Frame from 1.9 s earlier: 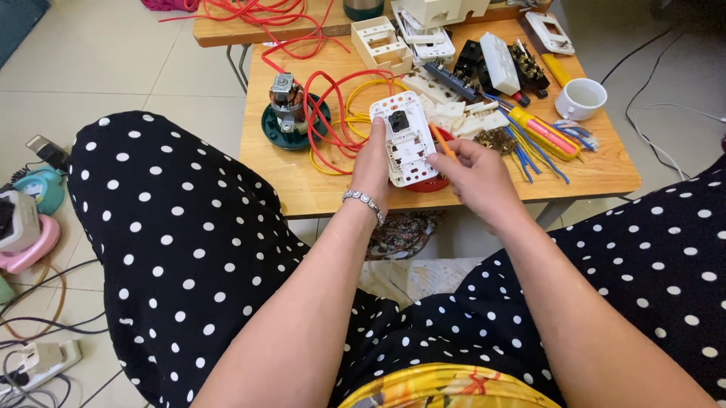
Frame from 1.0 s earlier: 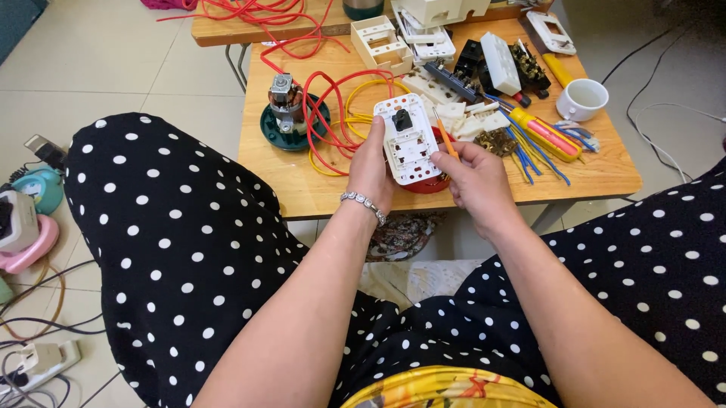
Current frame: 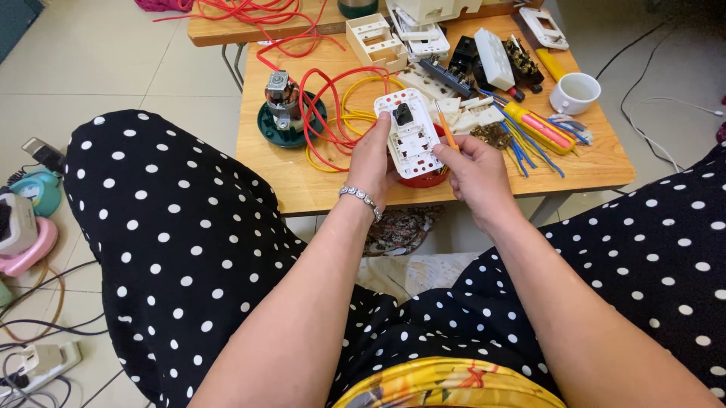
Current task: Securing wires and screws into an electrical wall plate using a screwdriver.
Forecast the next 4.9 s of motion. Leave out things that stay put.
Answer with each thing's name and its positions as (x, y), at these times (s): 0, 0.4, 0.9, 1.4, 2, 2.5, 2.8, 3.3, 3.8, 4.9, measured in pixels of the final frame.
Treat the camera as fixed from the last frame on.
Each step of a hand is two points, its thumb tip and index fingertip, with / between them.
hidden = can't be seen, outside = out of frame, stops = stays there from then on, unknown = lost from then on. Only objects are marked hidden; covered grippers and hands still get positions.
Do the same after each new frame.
white electrical wall plate: (408, 134) (408, 133) (407, 133) (407, 132) (401, 122) (393, 128) (387, 131) (387, 131) (409, 101) (486, 87)
thin orange screwdriver: (448, 135) (448, 134) (448, 133) (449, 128) (458, 131) (429, 152) (438, 148) (441, 140) (466, 125) (532, 110)
left hand: (387, 105)/(388, 118) (388, 106)/(389, 119) (389, 106)/(389, 119) (394, 119)/(387, 119) (388, 122)/(383, 116) (348, 101)/(377, 113) (343, 109)/(371, 115) (336, 104)/(367, 110) (345, 91)/(381, 100) (389, 159)/(376, 146)
right hand: (437, 149)/(438, 146) (437, 149)/(437, 146) (437, 148)/(437, 146) (444, 141)/(439, 144) (440, 145)/(445, 142) (419, 161)/(416, 147) (428, 151)/(422, 139) (416, 152)/(436, 127) (441, 129)/(451, 119) (510, 115)/(514, 122)

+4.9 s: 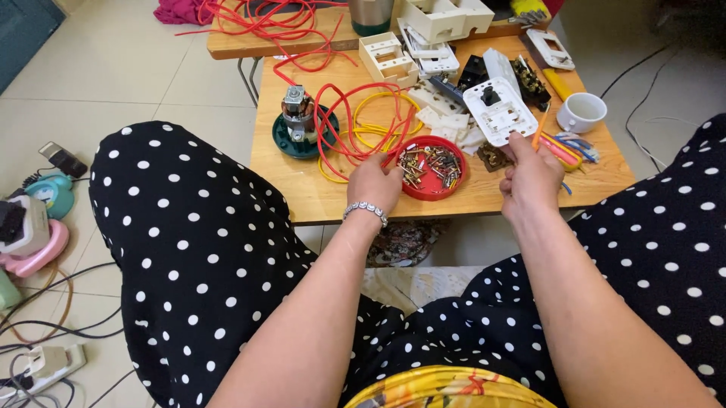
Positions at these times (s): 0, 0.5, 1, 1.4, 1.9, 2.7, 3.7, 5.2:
white electrical wall plate: (499, 111) (516, 105) (520, 108) (513, 114) (493, 91) stops
thin orange screwdriver: (540, 129) (556, 130) (557, 131) (542, 131) (504, 146) (459, 155) (447, 191) (448, 188)
left hand: (398, 172)/(386, 159) (406, 155)/(393, 145) (403, 151)/(397, 151) (415, 160)/(394, 145) (407, 162)/(397, 141) (423, 183)/(399, 148) (416, 182)/(400, 145) (398, 165)/(394, 145)
right hand: (518, 134)/(522, 140) (533, 131)/(537, 138) (532, 133)/(539, 140) (523, 142)/(531, 145) (497, 161)/(500, 154) (454, 172)/(457, 169) (465, 194)/(462, 185) (466, 187)/(468, 180)

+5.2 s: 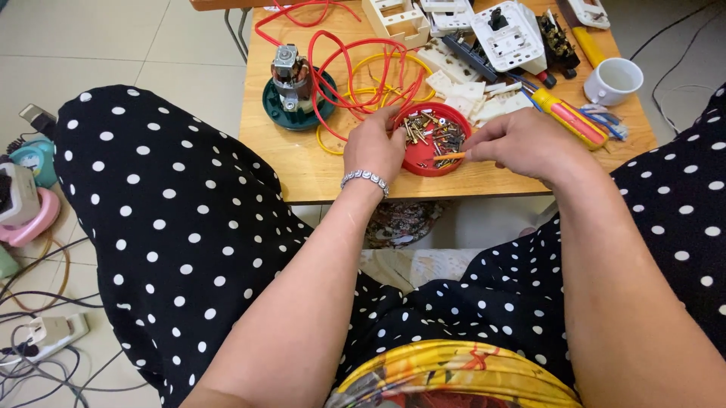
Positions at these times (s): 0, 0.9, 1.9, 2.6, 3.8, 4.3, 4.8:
thin orange screwdriver: (453, 156) (452, 122) (435, 132) (467, 101) (485, 91) (458, 115) (503, 101)
electric motor with green base: (296, 87) (296, 87) (283, 88) (287, 46) (447, 67) (414, 88) (362, 95)
left hand: (400, 132)/(396, 111) (358, 83)/(353, 82) (301, 92)/(257, 73) (307, 72)/(262, 29) (420, 107)/(451, 72) (418, 87)/(362, 88) (341, 77)/(328, 98)
right hand: (473, 155)/(474, 148) (471, 131)/(470, 125) (450, 146)/(444, 139) (459, 113)/(453, 118) (460, 89)/(443, 97) (419, 119)/(423, 121) (487, 126)/(487, 126)

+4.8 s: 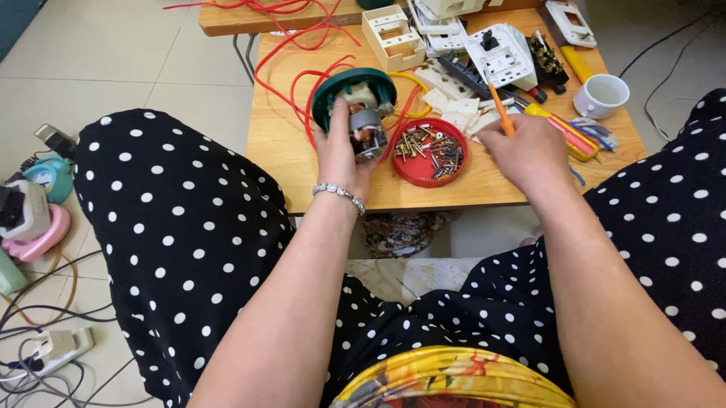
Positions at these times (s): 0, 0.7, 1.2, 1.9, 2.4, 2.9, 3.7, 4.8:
thin orange screwdriver: (501, 113) (471, 139) (467, 139) (442, 129) (427, 144) (432, 145) (431, 146) (426, 137)
electric motor with green base: (357, 111) (358, 107) (356, 116) (368, 115) (377, 118) stops
left hand: (341, 91)/(330, 110) (343, 89)/(346, 109) (362, 98)/(326, 119) (388, 99)/(336, 114) (392, 101)/(345, 114) stops
right hand: (486, 138)/(486, 138) (471, 159)/(469, 145) (469, 158)/(477, 149) (446, 143)/(444, 133) (440, 153)/(432, 145) (445, 148)/(437, 140) (445, 140)/(433, 147) (436, 153)/(428, 146)

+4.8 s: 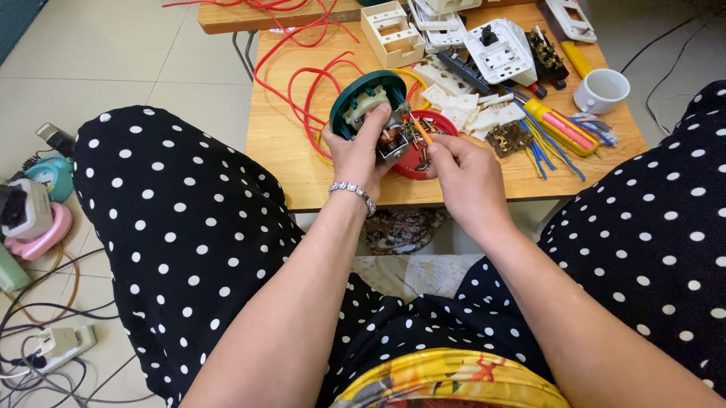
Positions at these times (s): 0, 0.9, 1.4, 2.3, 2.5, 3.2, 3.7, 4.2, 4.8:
thin orange screwdriver: (424, 134) (429, 136) (426, 140) (429, 144) (427, 146) (426, 144) (428, 148) stops
right hand: (434, 150)/(427, 143) (420, 155)/(426, 136) (424, 160)/(424, 139) (432, 162)/(432, 138) (433, 147)/(424, 152) (426, 161)/(430, 141) (436, 151)/(428, 147) (440, 154)/(435, 145) (429, 165)/(431, 146)

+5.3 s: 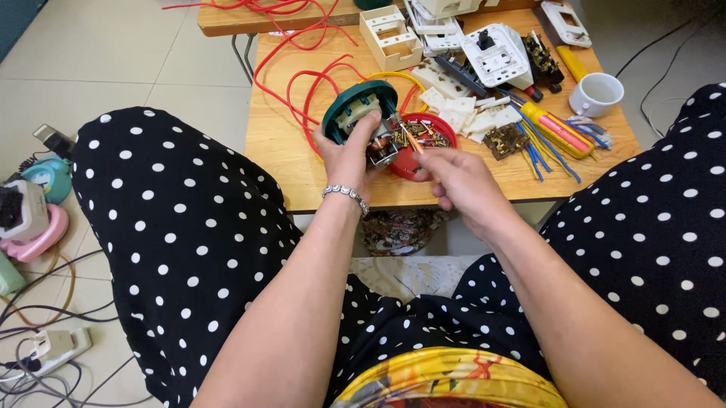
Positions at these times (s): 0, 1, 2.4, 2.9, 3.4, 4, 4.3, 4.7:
thin orange screwdriver: (416, 146) (417, 149) (426, 151) (429, 154) (428, 152) (420, 156) (421, 153) (428, 168)
right hand: (424, 157)/(420, 155) (421, 164)/(420, 151) (432, 168)/(426, 156) (434, 168)/(429, 159) (436, 163)/(429, 155) (434, 167)/(427, 160) stops

